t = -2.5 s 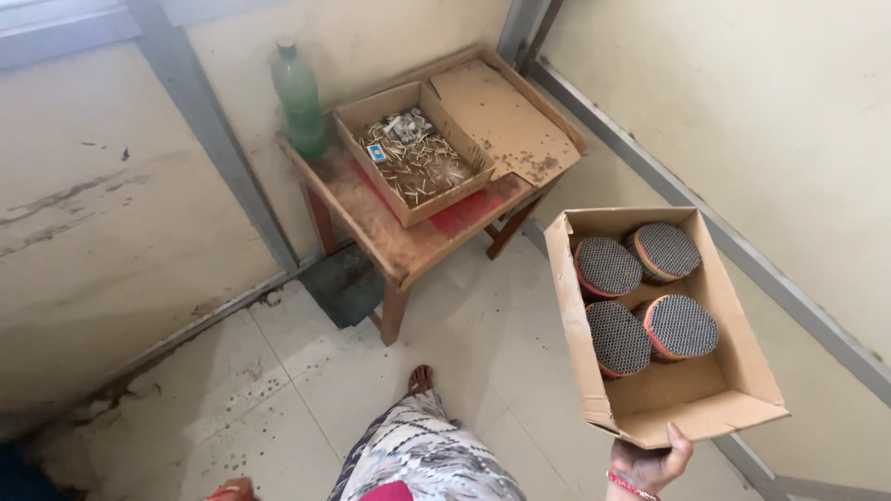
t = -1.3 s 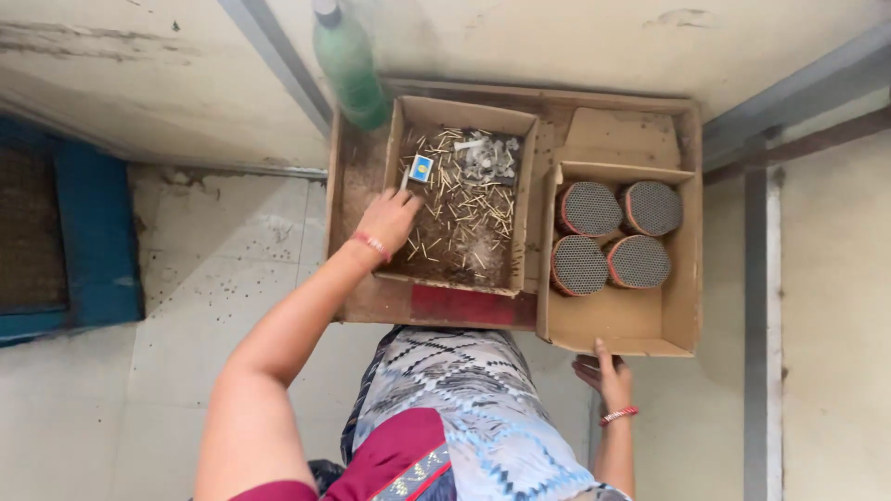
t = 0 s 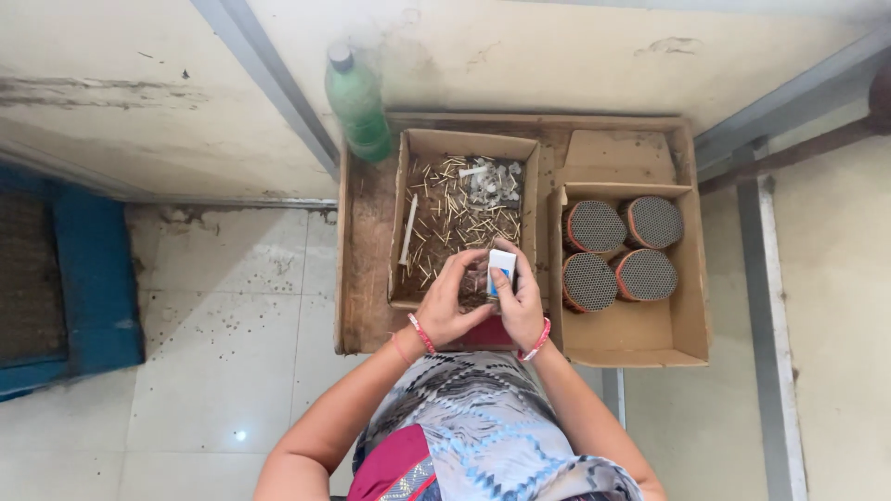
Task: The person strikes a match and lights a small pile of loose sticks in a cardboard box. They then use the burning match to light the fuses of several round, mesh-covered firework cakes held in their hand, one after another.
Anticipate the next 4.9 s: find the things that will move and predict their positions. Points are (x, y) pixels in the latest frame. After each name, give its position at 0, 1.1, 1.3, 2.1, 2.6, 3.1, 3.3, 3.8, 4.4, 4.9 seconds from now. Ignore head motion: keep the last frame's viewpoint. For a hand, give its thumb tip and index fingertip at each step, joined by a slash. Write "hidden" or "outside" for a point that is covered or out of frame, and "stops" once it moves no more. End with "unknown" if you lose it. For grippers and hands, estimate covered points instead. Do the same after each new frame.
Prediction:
small matchbox: (500, 271) (513, 366) (514, 369) (490, 294) (480, 246) (419, 228) stops
wooden matchstick: hidden hidden hidden (438, 262) (434, 218) (444, 186) (442, 192) (462, 206) (463, 217) (460, 222)
left hand: (487, 299)/(479, 250) (494, 374)/(501, 365) (487, 379)/(497, 360) (437, 270)/(438, 260) (425, 215)/(425, 206) (431, 188)/(430, 183) (430, 193)/(428, 188) (453, 209)/(451, 205) (454, 220)/(451, 214) (452, 225)/(449, 220)
right hand: (495, 269)/(498, 240) (501, 381)/(493, 335) (498, 377)/(500, 345) (505, 304)/(495, 280) (486, 256)/(489, 239) (474, 182)/(480, 170) (476, 188)/(484, 175) (483, 238)/(488, 227) (487, 243)/(487, 237) (487, 246)/(485, 240)

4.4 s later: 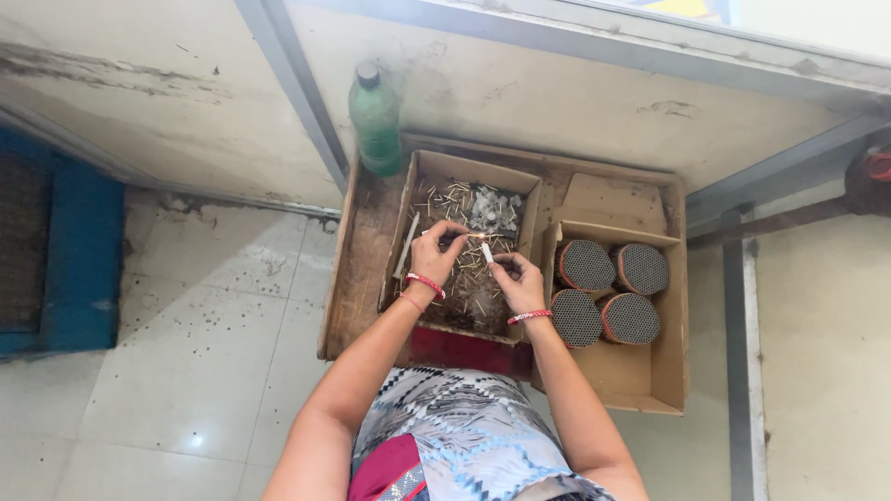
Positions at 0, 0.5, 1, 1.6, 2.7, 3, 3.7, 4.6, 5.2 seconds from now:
small matchbox: (432, 240) (432, 240) (432, 240) (432, 240) (432, 240) (432, 240) (430, 168) (445, 138) (445, 138)
wooden matchstick: (475, 235) (470, 239) (336, 194) hidden hidden hidden hidden hidden hidden
short white candle: (487, 253) (485, 256) (516, 261) (521, 257) (505, 231) (503, 231) (502, 227) (414, 289) (387, 257)
left hand: (465, 237)/(463, 231) (462, 242)/(461, 237) (335, 205)/(330, 197) (442, 288)/(442, 278) (426, 319)/(428, 301) (429, 278)/(430, 263) (447, 212)/(437, 182) (413, 306)/(409, 292) (388, 275)/(381, 262)
right hand: (493, 264)/(493, 258) (492, 267)/(491, 261) (518, 273)/(515, 266) (522, 266)/(525, 258) (501, 235)/(511, 234) (500, 236)/(508, 233) (504, 235)/(505, 230) (561, 314)/(571, 294) (459, 127)/(483, 122)

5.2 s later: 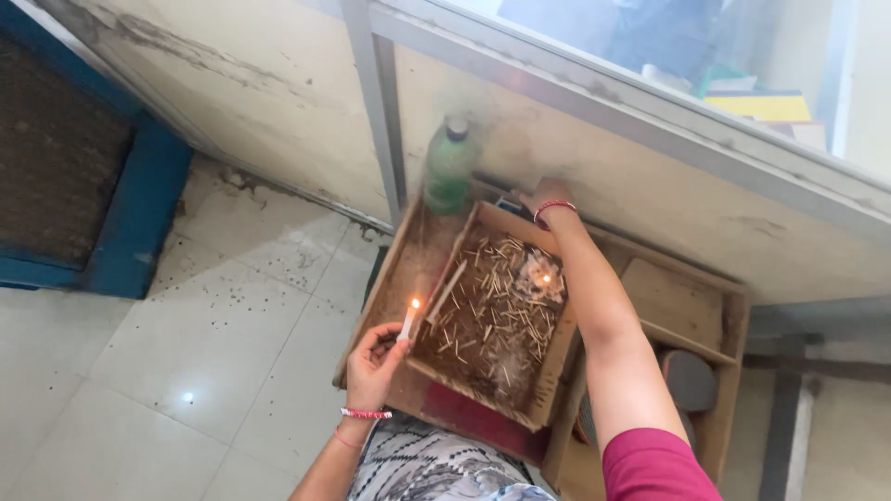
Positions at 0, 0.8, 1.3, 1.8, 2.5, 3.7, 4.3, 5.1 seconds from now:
small matchbox: (510, 206) (494, 254) (463, 292) stops
short white candle: (408, 324) (409, 330) (439, 387) (485, 399) (483, 385) (484, 411) (478, 419) (475, 415)
round banded bundle of sticks: (591, 445) (591, 445) (593, 438) outside (502, 439) (527, 463) stops
left hand: (404, 344)/(401, 327) (403, 352)/(401, 335) (431, 410)/(432, 392) (473, 418)/(476, 399) (466, 397)/(473, 379) (468, 416)/(473, 387) (464, 422)/(469, 394) (461, 420)/(466, 393)
right hand: (514, 195)/(540, 196) (510, 255)/(536, 238) (569, 465)/(615, 414) outside/(585, 437) (540, 457)/(515, 408) (573, 479)/(541, 441) stops

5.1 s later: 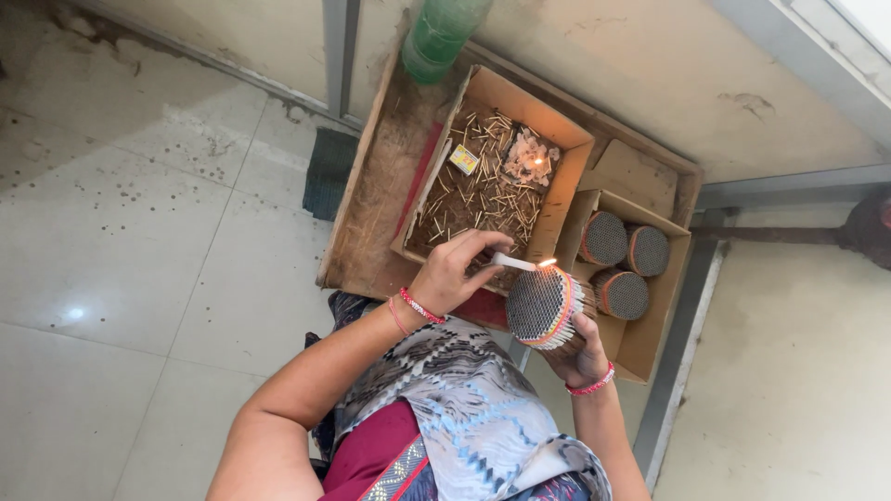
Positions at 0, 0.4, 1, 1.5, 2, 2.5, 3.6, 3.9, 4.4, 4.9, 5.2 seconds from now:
short white candle: (514, 262) (518, 275) (504, 259) (501, 264) (512, 275) (520, 287) (500, 263) (497, 260) (497, 265) (506, 273) (510, 279)
left hand: (497, 269)/(506, 240) (503, 279)/(510, 254) (488, 266)/(497, 240) (485, 270)/(494, 244) (499, 279)/(507, 256) (507, 293)/(517, 268) (487, 267)/(497, 243) (483, 264)/(491, 240) (484, 268)/(492, 245) (496, 276)/(504, 253) (500, 285)/(510, 259)
right hand: (582, 315)/(546, 293) (583, 308)/(548, 288) (582, 315)/(545, 293) (589, 309)/(550, 284) (584, 303)/(550, 281) (580, 298)/(548, 285) (584, 308)/(551, 288) (588, 307)/(552, 285) (593, 302)/(557, 278) (588, 297)/(556, 276) (586, 295)/(557, 277)

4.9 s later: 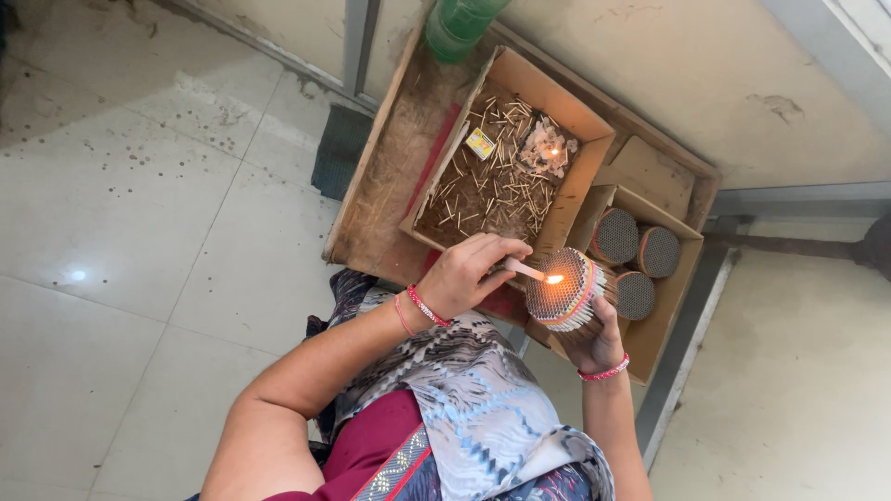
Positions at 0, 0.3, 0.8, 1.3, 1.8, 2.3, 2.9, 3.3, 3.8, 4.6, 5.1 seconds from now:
round banded bundle of sticks: (567, 291) (566, 290) (571, 288) (568, 294) (570, 294) (571, 293) (572, 287) (575, 284) (581, 282) stops
left hand: (512, 271)/(523, 248) (516, 279)/(529, 255) (521, 287)/(535, 263) (509, 273)/(522, 250) (503, 269)/(516, 246) (505, 271)/(519, 249) (518, 286)/(534, 262) (520, 287)/(537, 265) (515, 287)/(532, 264) (509, 272)/(523, 249) (515, 282)/(529, 259)
right hand: (601, 297)/(568, 274) (598, 295)/(569, 275) (599, 292)/(571, 273) (601, 300)/(569, 277) (608, 303)/(572, 275) (607, 301)/(574, 273) (604, 291)/(572, 269) (605, 288)/(574, 268) (612, 284)/(583, 261) stops

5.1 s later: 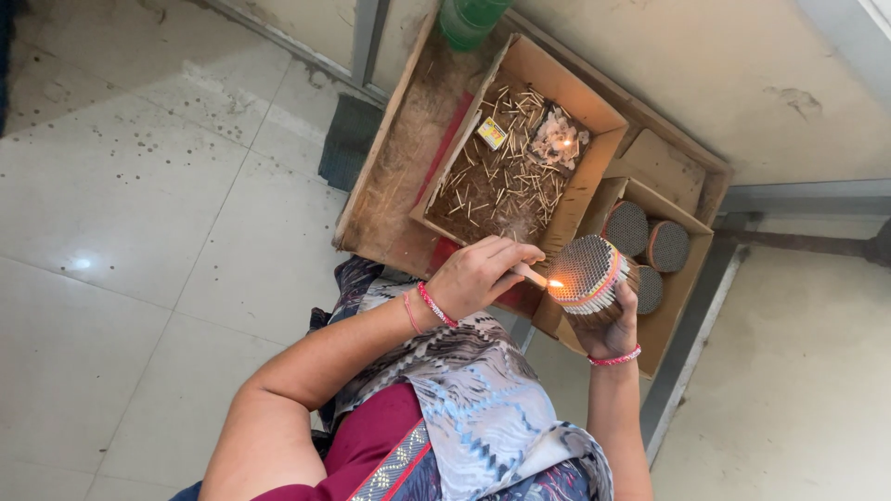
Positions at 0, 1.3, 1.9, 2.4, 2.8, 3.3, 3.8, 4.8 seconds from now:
short white candle: (530, 274) (543, 273) (539, 240) (525, 247) (544, 249) (546, 270) (537, 274) (530, 257)
round banded bundle of sticks: (589, 277) (580, 277) (560, 290) (574, 284) (567, 285) (576, 280) (584, 276) (586, 283)
left hand: (521, 277)/(536, 254) (533, 275)/(549, 250) (530, 245)/(545, 218) (518, 251)/(532, 225) (536, 253)/(549, 228) (536, 275)/(554, 252) (528, 276)/(545, 255) (522, 259)/(538, 235)
right hand: (625, 283)/(591, 255) (611, 283)/(581, 261) (592, 300)/(562, 283) (611, 296)/(577, 264) (601, 297)/(569, 272) (609, 290)/(578, 262) (619, 288)/(587, 256) (627, 297)/(591, 260)

